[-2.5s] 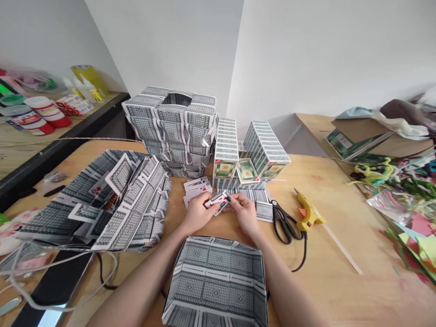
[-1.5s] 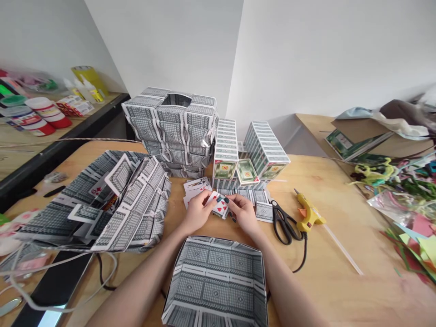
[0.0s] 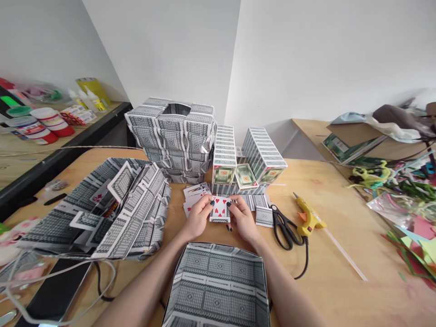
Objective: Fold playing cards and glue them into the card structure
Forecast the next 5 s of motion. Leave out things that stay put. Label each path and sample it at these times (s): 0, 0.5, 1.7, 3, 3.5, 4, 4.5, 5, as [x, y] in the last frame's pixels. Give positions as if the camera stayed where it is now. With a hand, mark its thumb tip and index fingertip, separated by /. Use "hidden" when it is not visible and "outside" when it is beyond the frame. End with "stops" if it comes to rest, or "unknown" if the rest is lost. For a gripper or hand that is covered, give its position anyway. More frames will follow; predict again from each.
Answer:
folded playing card piece: [220, 209] [221, 211] [221, 209] [217, 215] [219, 220] [220, 220] [218, 219] [219, 210]
left hand: [214, 205]/[218, 205] [214, 205]/[220, 205] [218, 204]/[220, 202] [218, 209]/[219, 210] [218, 207]/[216, 213] [218, 208]/[215, 214] [216, 206]/[213, 213] [217, 206]/[216, 206]
right hand: [229, 204]/[229, 203] [229, 206]/[227, 204] [228, 207]/[225, 204] [221, 215]/[224, 217] [222, 212]/[225, 218] [226, 215]/[222, 215] [229, 216]/[221, 212] [226, 207]/[224, 209]

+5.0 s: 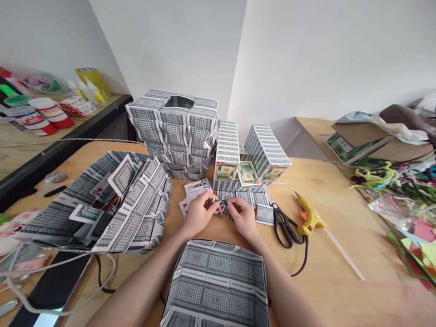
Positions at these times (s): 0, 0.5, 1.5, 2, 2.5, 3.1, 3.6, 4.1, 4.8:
folded playing card piece: [220, 207] [222, 206] [222, 200] [222, 205] [222, 209] [227, 201] [228, 201] [225, 204] [223, 205]
left hand: [218, 202]/[217, 202] [215, 205]/[220, 199] [217, 203]/[217, 191] [213, 200]/[219, 194] [217, 204]/[222, 198] [208, 197]/[207, 191] [221, 209]/[220, 211] [225, 216]/[215, 216] [220, 214]/[214, 215]
right hand: [227, 204]/[225, 206] [229, 205]/[227, 205] [228, 203]/[227, 202] [227, 208]/[223, 208] [224, 212]/[218, 203] [233, 201]/[228, 200] stops

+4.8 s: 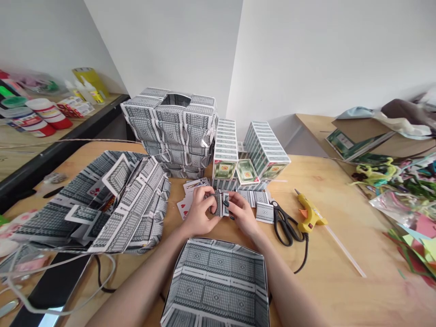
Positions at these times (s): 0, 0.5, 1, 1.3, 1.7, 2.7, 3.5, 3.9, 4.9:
left hand: [219, 212]/[213, 213] [223, 215]/[215, 214] [226, 217]/[216, 215] [226, 218]/[218, 216] [220, 208]/[218, 210] [218, 207]/[220, 187] [216, 206]/[220, 189] stops

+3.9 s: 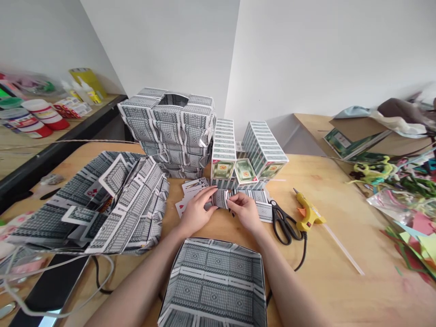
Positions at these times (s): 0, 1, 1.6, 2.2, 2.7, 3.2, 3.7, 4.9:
folded playing card piece: [220, 199] [218, 196] [221, 201] [210, 204] [213, 201] [214, 203] [213, 199] hidden
red hearts playing card: hidden hidden hidden hidden hidden [200, 193] [200, 192] [222, 198]
left hand: [215, 207]/[219, 189] [213, 204]/[217, 188] [215, 203]/[219, 190] [199, 198]/[204, 190] [199, 200]/[204, 186] [199, 204]/[199, 190] [197, 199]/[198, 195] [202, 204]/[203, 183]
right hand: [226, 201]/[230, 203] [225, 203]/[224, 196] [225, 204]/[227, 210] [232, 196]/[237, 211] [225, 203]/[223, 205] [217, 213]/[213, 209] [220, 208]/[215, 206] [227, 206]/[228, 192]

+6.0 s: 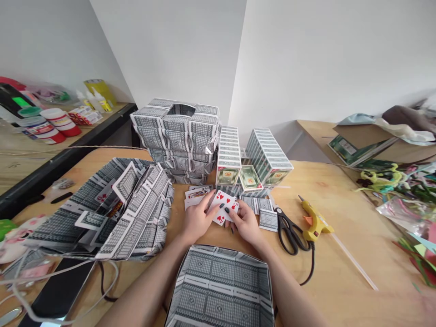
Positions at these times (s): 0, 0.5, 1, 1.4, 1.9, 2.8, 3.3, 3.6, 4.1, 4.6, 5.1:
red hearts playing card: [219, 212] [221, 207] [221, 206] [225, 205] [224, 206] [223, 206] [225, 206] [227, 207] [225, 207] stops
left hand: [216, 206]/[214, 192] [214, 202]/[216, 205] [215, 203]/[212, 208] [215, 203]/[216, 207] [215, 202]/[216, 206] [215, 202]/[213, 211] [214, 202]/[218, 201] [217, 204]/[221, 203] [220, 206]/[222, 205] [221, 207]/[219, 207] [220, 205]/[218, 209]

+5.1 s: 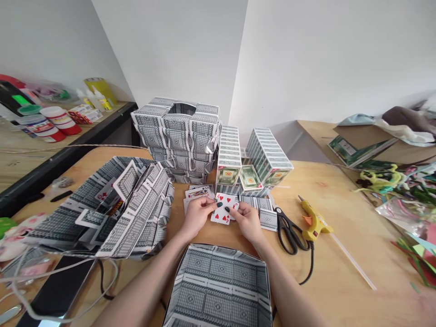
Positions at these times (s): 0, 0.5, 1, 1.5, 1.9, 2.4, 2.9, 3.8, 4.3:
left hand: [220, 204]/[217, 208] [216, 202]/[213, 211] [217, 201]/[208, 216] [223, 210]/[213, 222] [223, 208]/[214, 223] [222, 208]/[213, 224] [219, 206]/[211, 218] [218, 208]/[215, 218] [222, 212]/[217, 224]
right hand: [228, 210]/[230, 213] [225, 213]/[228, 214] [226, 212]/[230, 215] [231, 208]/[232, 209] [230, 208]/[232, 210] [230, 208]/[232, 212] [229, 209]/[231, 211] [230, 209]/[227, 213] [233, 207]/[239, 220]

